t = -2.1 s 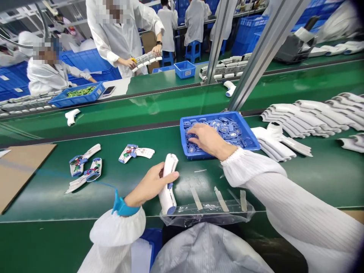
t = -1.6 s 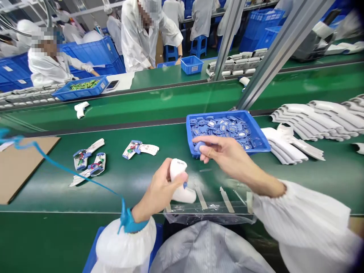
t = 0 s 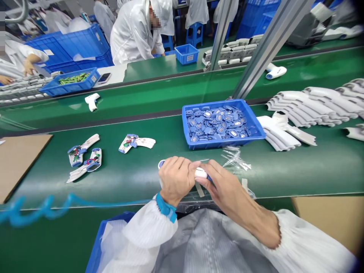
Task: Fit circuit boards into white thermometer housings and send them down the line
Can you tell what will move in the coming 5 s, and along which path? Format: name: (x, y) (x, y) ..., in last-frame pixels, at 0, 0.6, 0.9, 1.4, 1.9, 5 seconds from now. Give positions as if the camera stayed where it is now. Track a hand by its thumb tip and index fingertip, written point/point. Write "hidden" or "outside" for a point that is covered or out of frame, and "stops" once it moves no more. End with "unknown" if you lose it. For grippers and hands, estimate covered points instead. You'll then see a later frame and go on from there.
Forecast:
white thermometer with blue trim: (191, 171) (188, 170) (184, 169) (175, 179) (172, 181) (232, 89)
left hand: (193, 161)/(190, 171) (171, 149)/(175, 162) (174, 151)/(175, 159) (165, 149)/(169, 165) (184, 180)/(181, 172) unknown
right hand: (199, 177)/(197, 174) (195, 174)/(193, 171) (195, 166)/(199, 180) (179, 187)/(183, 191) (190, 183)/(184, 176) (251, 160)/(240, 157)

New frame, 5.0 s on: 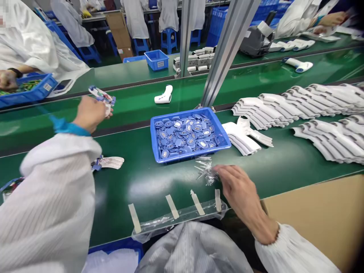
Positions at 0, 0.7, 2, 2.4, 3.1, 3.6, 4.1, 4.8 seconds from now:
thermometer half with circuit board: hidden (157, 229) (155, 216) (162, 211) (140, 242) (112, 254) (130, 217) (105, 204)
white housing cover: (237, 138) (237, 138) hidden (172, 204) (159, 216) (149, 218) (141, 211) (124, 194)
right hand: (219, 172)/(210, 169) (180, 213)/(169, 204) unknown

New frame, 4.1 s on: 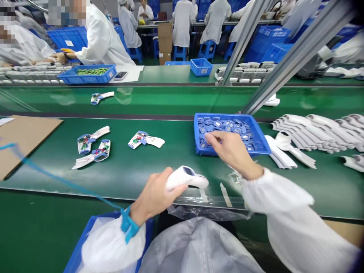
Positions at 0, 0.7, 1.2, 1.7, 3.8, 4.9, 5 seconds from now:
thermometer half with circuit board: (188, 175) (185, 154) (204, 158) (206, 173) (222, 105) stops
white housing cover: (185, 180) (182, 159) (202, 161) (205, 177) (222, 105) stops
thermometer half with circuit board: (102, 97) (102, 97) (102, 97) (102, 97) (163, 85) (224, 179) (224, 179)
small blue plastic cap: hidden (204, 144) (212, 163) (220, 183) hidden hidden hidden
left hand: (186, 185)/(177, 182) (187, 161)/(182, 160) (199, 167)/(197, 162) (190, 163)/(185, 177) (154, 98)/(152, 98) (213, 183)/(214, 175) (214, 183)/(214, 177)
right hand: (201, 138)/(201, 146) (205, 138)/(199, 138) (204, 163)/(199, 155) (211, 181)/(206, 176) (223, 158)/(208, 159) (221, 173)/(212, 172) (219, 173)/(214, 177)

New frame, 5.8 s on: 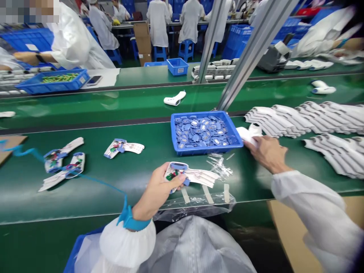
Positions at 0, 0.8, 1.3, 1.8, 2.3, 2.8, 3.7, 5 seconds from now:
thermometer half with circuit board: (189, 175) (182, 179) (164, 197) (167, 191) (159, 184) (150, 163) (167, 162) (162, 184)
white housing cover: (249, 137) (185, 184) (168, 198) (171, 192) (160, 186) (152, 166) (168, 164) (162, 186)
left hand: (187, 174)/(184, 171) (185, 184)/(185, 174) (185, 196)/(182, 196) (185, 190)/(179, 184) (169, 189)/(160, 186) (157, 172)/(156, 162) (172, 169)/(173, 164) (153, 151)/(158, 169)
right hand: (245, 139)/(253, 144) (187, 187)/(188, 170) (163, 164)/(176, 182) (175, 158)/(178, 179) (172, 142)/(176, 155) (182, 129)/(179, 128) (179, 164)/(172, 161) (166, 190)/(168, 192)

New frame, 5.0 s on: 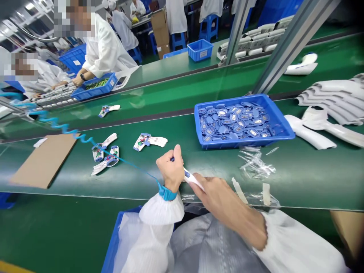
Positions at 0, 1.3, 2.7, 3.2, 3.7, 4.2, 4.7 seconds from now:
thermometer half with circuit board: (189, 176) (258, 62) stops
white housing cover: (189, 178) (258, 62) stops
thermometer half with circuit board: (109, 110) (109, 110) (109, 110) (148, 98) (178, 141) (203, 179) (210, 175)
left hand: (177, 143)/(182, 160) (152, 126)/(148, 129) (141, 153)/(144, 157) (151, 98)/(146, 100) (179, 142)/(172, 137) (195, 174)/(198, 173) (196, 172)/(200, 175)
right hand: (192, 182)/(193, 184) (266, 157)/(265, 153) unknown

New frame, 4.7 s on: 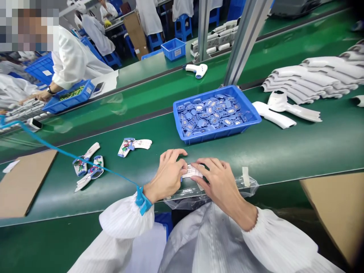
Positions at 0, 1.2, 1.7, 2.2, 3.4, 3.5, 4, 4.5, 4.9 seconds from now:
thermometer half with circuit board: (191, 171) (184, 170) (197, 176) (189, 172) (184, 170) (181, 169) (173, 175) (171, 181) (171, 174)
white housing cover: (274, 115) (274, 115) (268, 113) (248, 150) (195, 172) (192, 171) (193, 171) (191, 174) (189, 168)
left hand: (181, 170)/(186, 172) (194, 171)/(185, 171) (198, 170)/(196, 169) (184, 158)/(194, 167) (193, 178)/(192, 165) (193, 177)/(192, 166) (196, 178)/(194, 169) (196, 178)/(195, 172) (195, 172)/(194, 167)
right hand: (193, 175)/(191, 166) (209, 165)/(209, 169) (263, 117)/(272, 113) (256, 164)/(265, 150) (196, 177)/(191, 167) (191, 167)/(187, 158) (180, 146)/(186, 165) (170, 153)/(186, 170) (169, 149)/(186, 164)

